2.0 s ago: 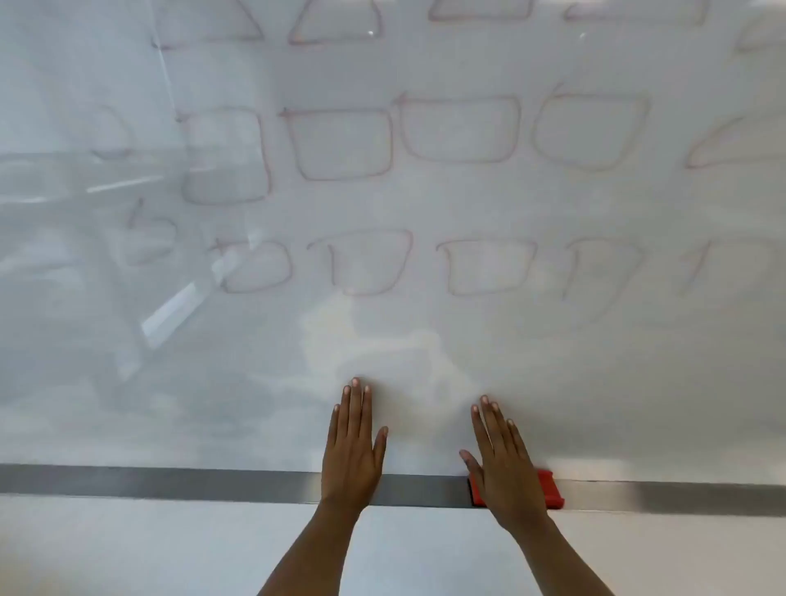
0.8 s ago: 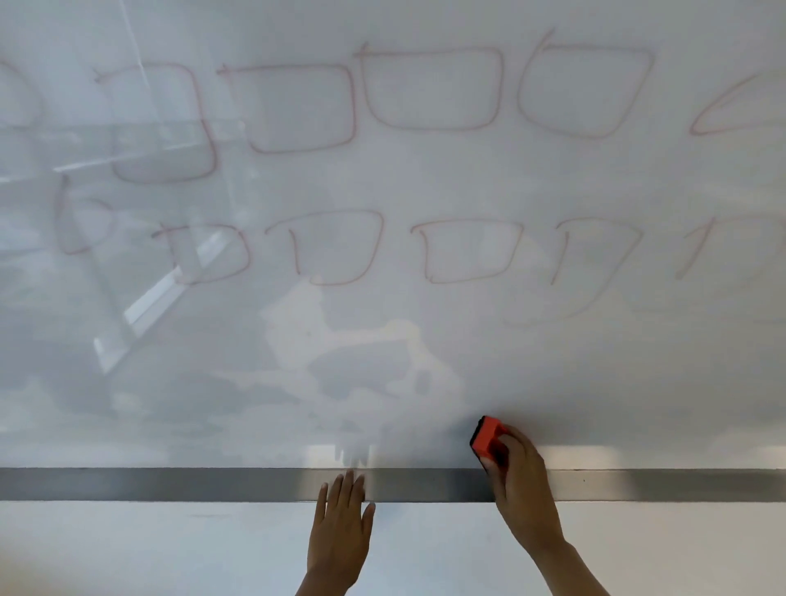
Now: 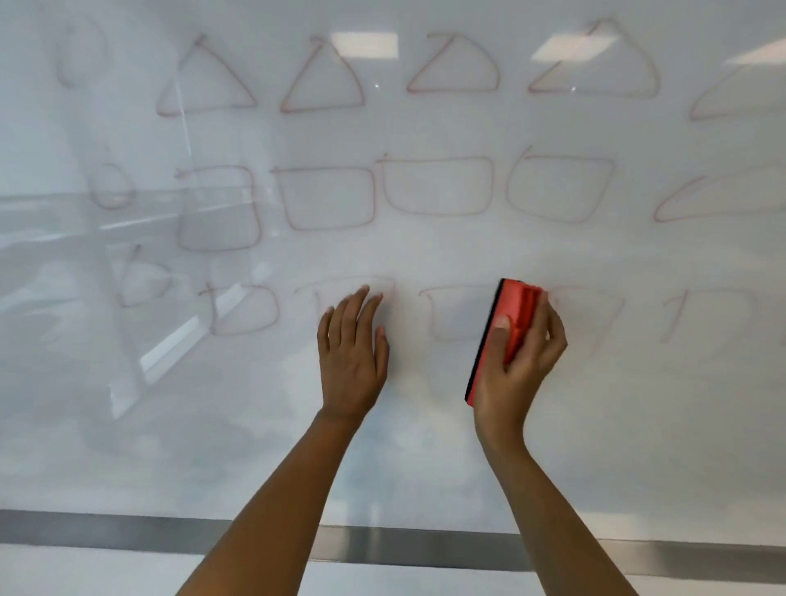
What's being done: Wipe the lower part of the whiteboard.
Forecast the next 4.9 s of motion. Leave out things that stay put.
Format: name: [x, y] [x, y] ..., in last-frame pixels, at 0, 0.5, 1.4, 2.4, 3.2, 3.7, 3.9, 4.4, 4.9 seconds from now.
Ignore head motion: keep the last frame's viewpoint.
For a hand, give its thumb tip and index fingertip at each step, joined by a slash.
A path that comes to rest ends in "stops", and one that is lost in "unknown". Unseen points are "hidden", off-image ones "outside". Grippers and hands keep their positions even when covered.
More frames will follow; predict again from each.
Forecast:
red whiteboard eraser: [505, 338] [493, 297] [438, 331] [454, 338] [507, 325] [441, 336] [502, 305] [356, 346] [285, 336]
left hand: [375, 324]/[371, 293] [375, 276]/[365, 238] [375, 278]/[365, 240] [375, 278]/[365, 240] [375, 277]/[363, 241] [376, 279]/[366, 240] [371, 278]/[367, 241] [224, 262]/[219, 225] [202, 263]/[189, 228]
right hand: [505, 319]/[539, 295] [475, 292]/[526, 270] [436, 338]/[446, 303] [446, 352]/[465, 315] [493, 331]/[519, 294] [430, 345]/[450, 305] [489, 305]/[536, 279] [362, 356]/[372, 319] [301, 348]/[300, 308]

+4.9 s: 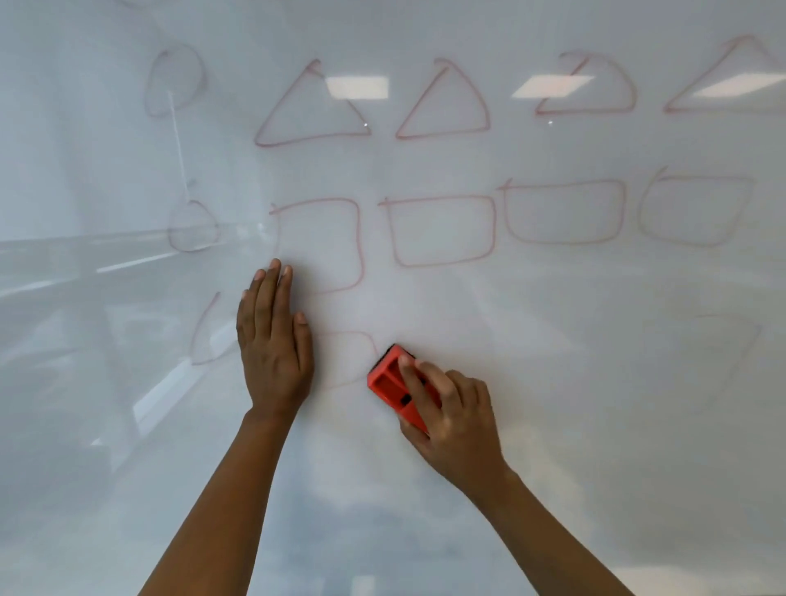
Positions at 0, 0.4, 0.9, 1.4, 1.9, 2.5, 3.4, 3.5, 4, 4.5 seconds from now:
red whiteboard eraser: [408, 391] [517, 324] [516, 352] [428, 544] [444, 354] [438, 317] [319, 442] [320, 435] [283, 433] [205, 366]
left hand: [290, 309]/[277, 270] [292, 311]/[277, 271] [291, 311]/[278, 271] [292, 311]/[279, 269] [290, 312]/[278, 270] [172, 324]/[154, 286] [162, 331]/[144, 294] [162, 331]/[144, 295] [144, 336]/[143, 294] [105, 334]/[122, 292]
right hand: [402, 401]/[408, 355] [492, 320]/[549, 293] [490, 354]/[539, 321] [421, 544]/[386, 539] [428, 361]/[470, 319] [424, 328]/[458, 280] [309, 450]/[268, 425] [311, 442]/[269, 415] [277, 435]/[232, 419] [205, 367]/[165, 337]

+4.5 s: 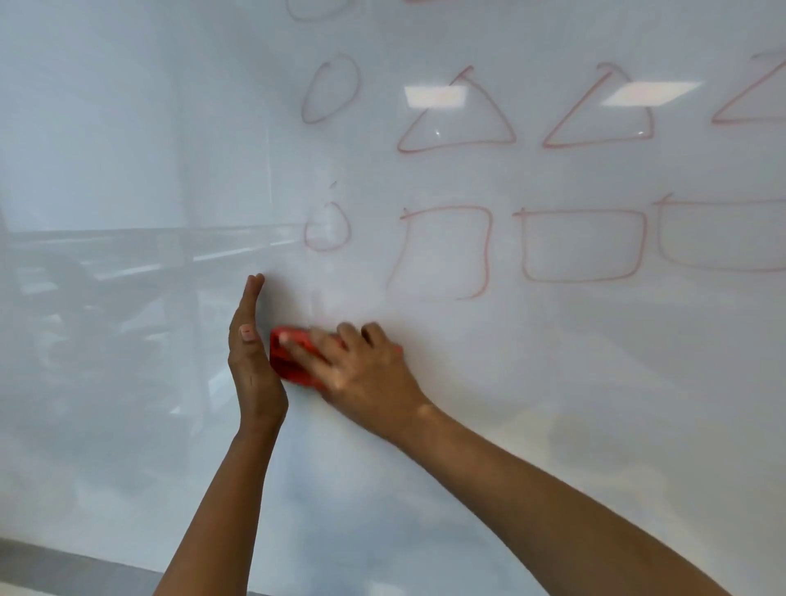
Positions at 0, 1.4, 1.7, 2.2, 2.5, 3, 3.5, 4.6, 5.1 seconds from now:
red whiteboard eraser: [322, 360] [338, 201] [310, 276] [293, 255] [326, 387] [402, 248] [410, 245] [451, 274] [622, 211]
left hand: [245, 320]/[257, 283] [287, 327]/[268, 289] [289, 328]/[270, 291] [267, 327]/[235, 292] [263, 309]/[243, 259] [309, 301]/[307, 255] [343, 280]/[341, 236] [371, 266]/[360, 219] [399, 256]/[392, 209]
right hand: [320, 361]/[292, 328] [346, 234]/[348, 166] [323, 294]/[297, 242] [309, 277]/[281, 219] [331, 406]/[300, 392] [394, 278]/[417, 209] [410, 273]/[425, 205] [455, 301]/[464, 235] [604, 237]/[655, 171]

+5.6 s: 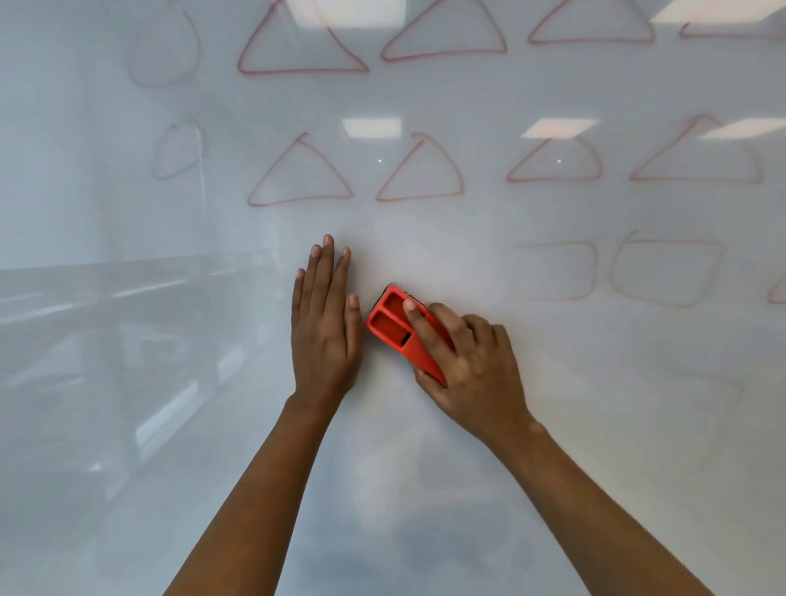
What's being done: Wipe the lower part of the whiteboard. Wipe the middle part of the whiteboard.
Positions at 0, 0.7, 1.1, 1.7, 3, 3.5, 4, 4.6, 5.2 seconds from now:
red whiteboard eraser: [414, 334] [566, 279] [545, 329] [553, 332] [611, 318] [609, 320] [658, 423] [673, 504] [616, 532]
left hand: [343, 291]/[339, 247] [426, 281]/[421, 237] [474, 284]/[469, 238] [489, 278]/[483, 235] [491, 285]/[487, 239] [487, 286]/[485, 239] [522, 304]/[520, 258] [577, 315]/[567, 271] [575, 314]/[569, 271]
right hand: [416, 355]/[413, 299] [555, 300]/[589, 245] [544, 347]/[551, 290] [547, 353]/[565, 299] [594, 336]/[640, 288] [592, 336]/[639, 290] [658, 437]/[663, 389] [671, 513]/[651, 485] [616, 537]/[597, 515]

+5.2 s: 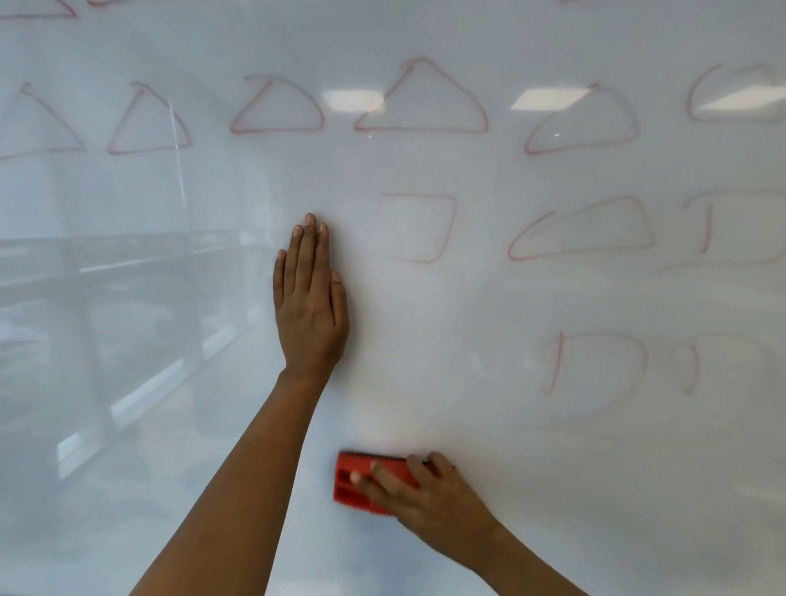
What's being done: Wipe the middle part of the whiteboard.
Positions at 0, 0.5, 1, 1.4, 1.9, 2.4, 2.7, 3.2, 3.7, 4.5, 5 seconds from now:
red whiteboard eraser: [387, 484] [574, 322] [464, 431] [601, 337] [611, 390] [523, 382] [665, 344] [703, 441] [572, 415] [583, 377] [576, 300]
left hand: [321, 270]/[313, 226] [323, 271]/[314, 227] [328, 275]/[316, 230] [416, 291]/[423, 245] [451, 297]/[456, 252] stops
right hand: [397, 490]/[360, 467] [551, 332]/[607, 294] [468, 441]/[450, 406] [575, 344]/[633, 314] [592, 405]/[633, 367] [510, 398]/[542, 357] [640, 355]/[702, 322] [668, 439]/[737, 438] [559, 429]/[590, 386] [580, 394]/[605, 344] [561, 318]/[611, 268]

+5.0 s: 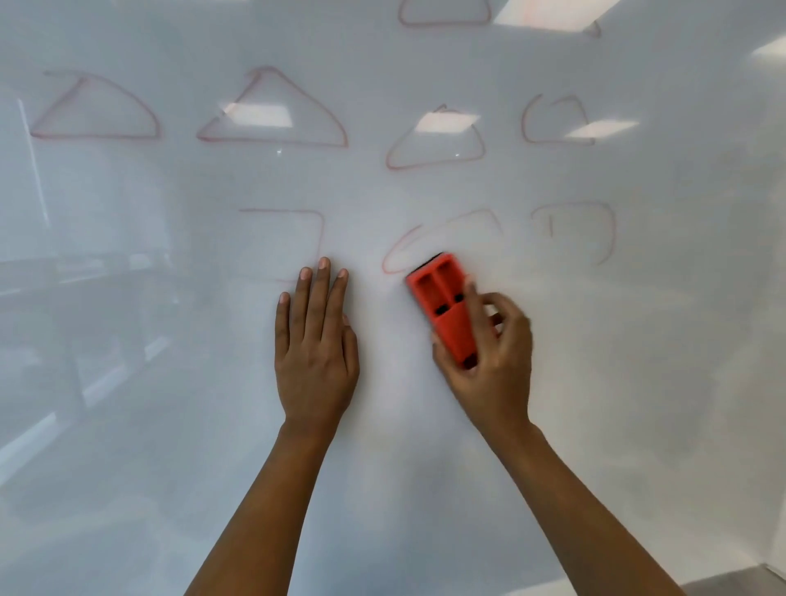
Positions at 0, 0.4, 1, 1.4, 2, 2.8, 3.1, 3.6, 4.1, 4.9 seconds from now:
red whiteboard eraser: [450, 308] [570, 276] [644, 230] [555, 266] [580, 219] [531, 266] [433, 267] [415, 266] [405, 252] [254, 329]
left hand: [330, 316]/[329, 268] [330, 317]/[329, 269] [331, 318]/[330, 269] [331, 317]/[330, 269] [332, 316]/[331, 269] [333, 319]/[332, 271] [332, 317]/[331, 269] [333, 316]/[324, 268] [291, 310]/[275, 259] [166, 295]/[150, 242]
right hand: [439, 328]/[475, 276] [543, 286]/[611, 256] [619, 238]/[689, 218] [535, 282]/[588, 239] [556, 233]/[617, 194] [509, 279]/[565, 242] [419, 289]/[460, 234] [400, 289]/[439, 233] [383, 273]/[431, 223] [262, 352]/[257, 286]

